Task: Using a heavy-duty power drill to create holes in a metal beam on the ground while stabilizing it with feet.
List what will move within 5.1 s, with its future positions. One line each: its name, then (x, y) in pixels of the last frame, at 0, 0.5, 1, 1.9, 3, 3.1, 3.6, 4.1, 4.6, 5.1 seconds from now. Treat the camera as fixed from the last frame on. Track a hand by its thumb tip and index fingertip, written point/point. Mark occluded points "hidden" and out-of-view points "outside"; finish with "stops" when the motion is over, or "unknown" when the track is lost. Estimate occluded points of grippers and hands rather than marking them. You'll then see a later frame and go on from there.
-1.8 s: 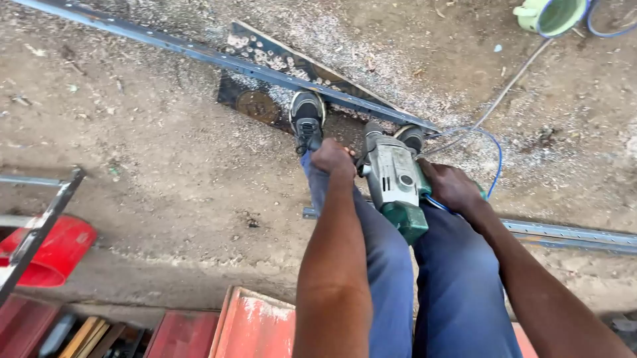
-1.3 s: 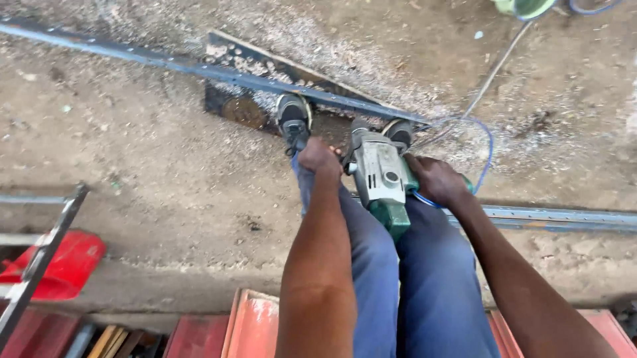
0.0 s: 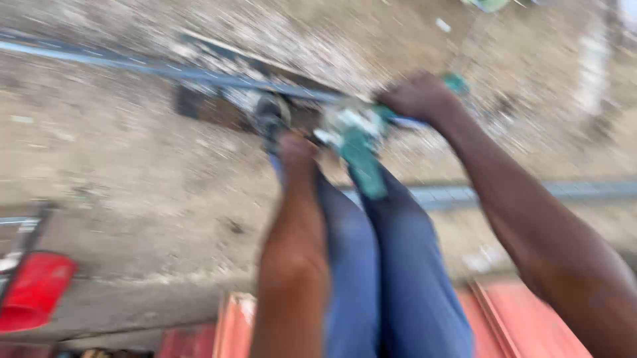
left hand: (303, 148)/(301, 151) (304, 138)/(304, 144) (312, 160)/(309, 162) (293, 133)/(295, 136) (286, 141)/(293, 146) (287, 137)/(292, 144) (274, 152)/(285, 154) (273, 155)/(275, 148) (274, 161)/(271, 145) (278, 162)/(276, 144)
right hand: (399, 117)/(389, 107) (394, 194)/(383, 160) (416, 208)/(395, 177) (378, 190)/(370, 155) (366, 181)/(362, 151) (363, 184)/(361, 153) (359, 186)/(360, 156) (356, 183)/(358, 152) stops

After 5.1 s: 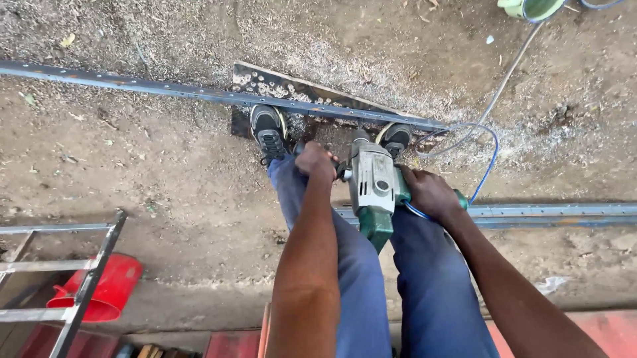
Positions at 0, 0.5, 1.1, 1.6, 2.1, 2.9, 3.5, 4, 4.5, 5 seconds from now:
left hand: (323, 182)/(321, 166) (327, 174)/(324, 166) (321, 173)/(317, 166) (335, 177)/(327, 168) (322, 165)/(324, 165) (323, 162)/(324, 158) (321, 167)/(321, 160) (329, 170)/(326, 164) (322, 168)/(323, 164) (321, 170)/(324, 166)

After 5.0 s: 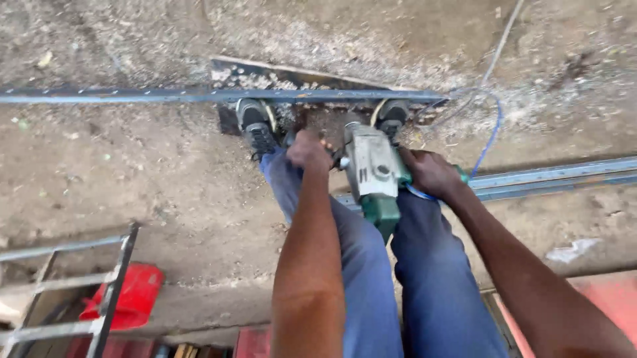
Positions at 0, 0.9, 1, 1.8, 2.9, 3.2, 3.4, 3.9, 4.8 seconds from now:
left hand: (316, 155)/(319, 150) (317, 162)/(315, 147) (316, 166)/(316, 150) (312, 145)/(316, 153) outside outside outside outside (275, 169)/(273, 181)
right hand: (406, 182)/(403, 150) (404, 181)/(400, 147) (407, 180)/(401, 147) (419, 189)/(409, 155) (551, 103)/(576, 66) (541, 84)/(563, 53) (555, 85)/(575, 54) (577, 113)/(595, 85) (370, 210)/(360, 182)

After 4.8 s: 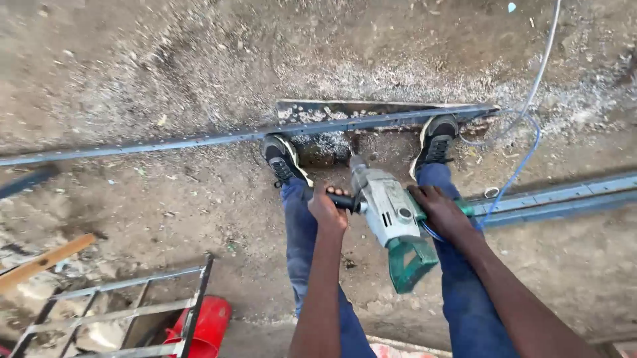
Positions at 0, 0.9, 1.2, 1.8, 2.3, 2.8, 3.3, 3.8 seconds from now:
left hand: (330, 183)/(329, 193) (330, 164)/(326, 168) (328, 162)/(326, 166) (314, 169)/(311, 172) (325, 169)/(321, 168) (331, 172)/(328, 169) (331, 185)/(326, 180) (326, 188)/(321, 181)
right hand: (426, 221)/(412, 192) (417, 207)/(404, 175) (421, 202)/(406, 172) (413, 209)/(398, 179) (405, 198)/(398, 173) (404, 185)/(396, 165) (405, 190)/(399, 169) (404, 184)/(397, 164)

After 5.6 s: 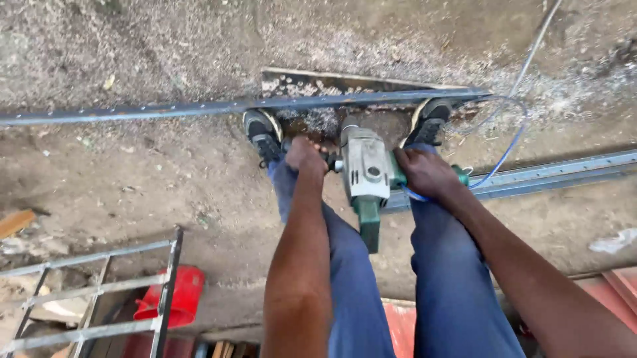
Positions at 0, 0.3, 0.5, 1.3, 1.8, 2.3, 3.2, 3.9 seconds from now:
left hand: (315, 154)/(304, 149) (307, 172)/(300, 163) (316, 169)/(306, 161) (313, 173)/(301, 163) (311, 170)/(307, 163) (315, 169)/(312, 163) (306, 149)/(313, 148) (308, 154)/(304, 155)
right hand: (402, 177)/(392, 153) (396, 182)/(392, 155) (397, 182)/(394, 155) (397, 181)/(392, 154) (408, 180)/(395, 155) (404, 180)/(394, 154) (404, 181)/(396, 154) (405, 203)/(393, 173)

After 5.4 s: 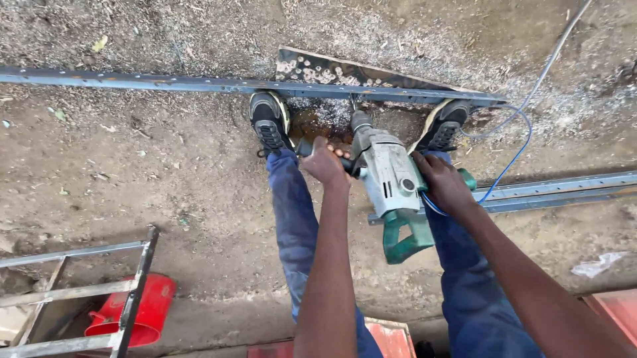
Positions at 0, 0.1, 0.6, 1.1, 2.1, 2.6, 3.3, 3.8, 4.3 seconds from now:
left hand: (329, 141)/(329, 145) (325, 138)/(327, 144) (322, 141)/(319, 145) (328, 147)/(324, 147) (325, 161)/(320, 156) (320, 163)/(315, 156) (310, 163)/(310, 155) (318, 145)/(316, 142) (315, 142)/(315, 143)
right hand: (430, 187)/(417, 153) (429, 186)/(415, 152) (421, 186)/(408, 155) (425, 180)/(410, 151) (419, 174)/(411, 147) (427, 162)/(416, 142) (421, 167)/(420, 139) (417, 173)/(420, 149) (427, 166)/(418, 148)

